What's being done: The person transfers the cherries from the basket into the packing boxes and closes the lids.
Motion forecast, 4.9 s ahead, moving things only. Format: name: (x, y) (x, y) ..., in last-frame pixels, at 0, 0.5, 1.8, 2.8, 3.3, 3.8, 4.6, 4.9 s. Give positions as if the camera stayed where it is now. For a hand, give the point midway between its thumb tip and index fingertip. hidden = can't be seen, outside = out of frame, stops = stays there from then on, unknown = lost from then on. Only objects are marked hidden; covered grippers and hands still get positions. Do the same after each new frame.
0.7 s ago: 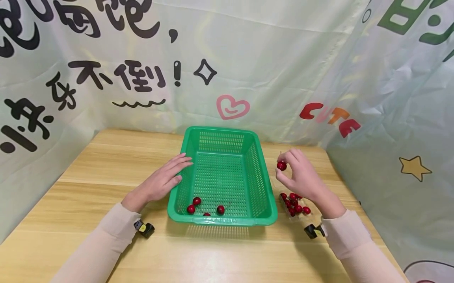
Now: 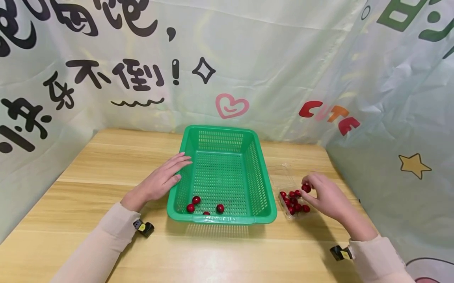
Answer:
red cherry: (306, 187) (308, 198) hidden hidden hidden hidden hidden hidden
right hand: (306, 191) (309, 203) (292, 191) (244, 168) (223, 160) (203, 163) (191, 190) (193, 203)

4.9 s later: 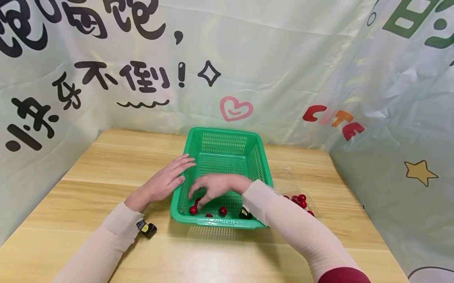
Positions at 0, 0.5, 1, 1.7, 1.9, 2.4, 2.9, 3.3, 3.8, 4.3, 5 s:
red cherry: (198, 202) (200, 208) (202, 205) (205, 189) (206, 182) (210, 171) (222, 163) (234, 160) (251, 164) (271, 172) (294, 187)
right hand: (196, 205) (200, 216) (205, 211) (208, 194) (208, 188) (212, 176) (225, 168) (238, 165) (253, 168) (273, 176) (297, 189)

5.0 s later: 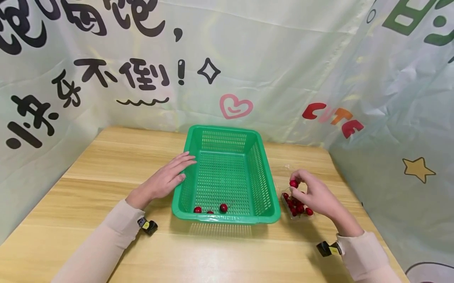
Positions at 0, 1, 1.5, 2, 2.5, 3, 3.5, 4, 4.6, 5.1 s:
red cherry: (294, 184) (310, 200) hidden hidden hidden hidden hidden hidden hidden hidden
right hand: (296, 187) (311, 202) (314, 207) (308, 194) (290, 185) (273, 178) (257, 169) (241, 167) (222, 174) (216, 193)

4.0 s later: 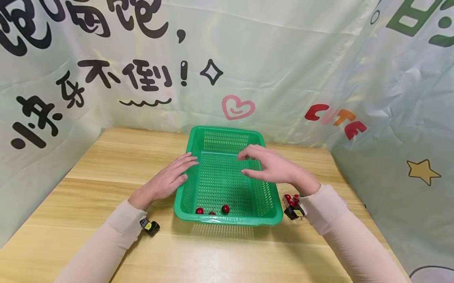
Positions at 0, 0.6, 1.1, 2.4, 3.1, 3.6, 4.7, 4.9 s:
red cherry: (226, 209) (226, 209) (226, 209) (222, 210) (219, 190) (222, 177) (243, 169) (250, 171)
right hand: (244, 168) (224, 175) (218, 194) (226, 214) (221, 194) (224, 181) (245, 173) (252, 175)

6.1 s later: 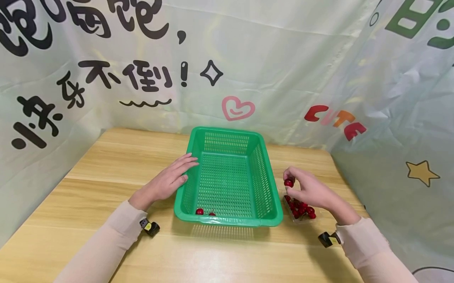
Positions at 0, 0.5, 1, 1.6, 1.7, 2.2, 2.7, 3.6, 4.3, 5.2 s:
red cherry: (289, 183) (304, 194) (313, 202) hidden hidden hidden hidden hidden hidden hidden
right hand: (291, 186) (305, 197) (313, 204) (316, 203) (316, 201) (306, 189) (288, 178) (253, 163) (231, 156) (208, 167)

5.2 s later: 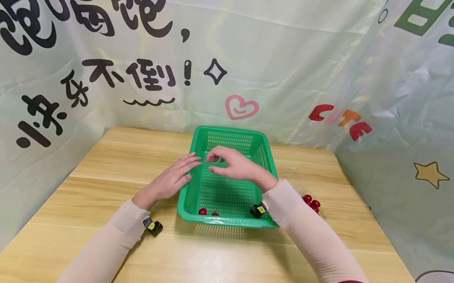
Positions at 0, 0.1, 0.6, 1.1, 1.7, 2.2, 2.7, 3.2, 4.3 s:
red cherry: (203, 211) (203, 211) (203, 211) (203, 211) (211, 214) (212, 212) (210, 199) (214, 179) (258, 156)
right hand: (211, 167) (210, 170) (205, 195) (206, 212) (215, 220) (216, 217) (213, 204) (217, 182) (259, 159)

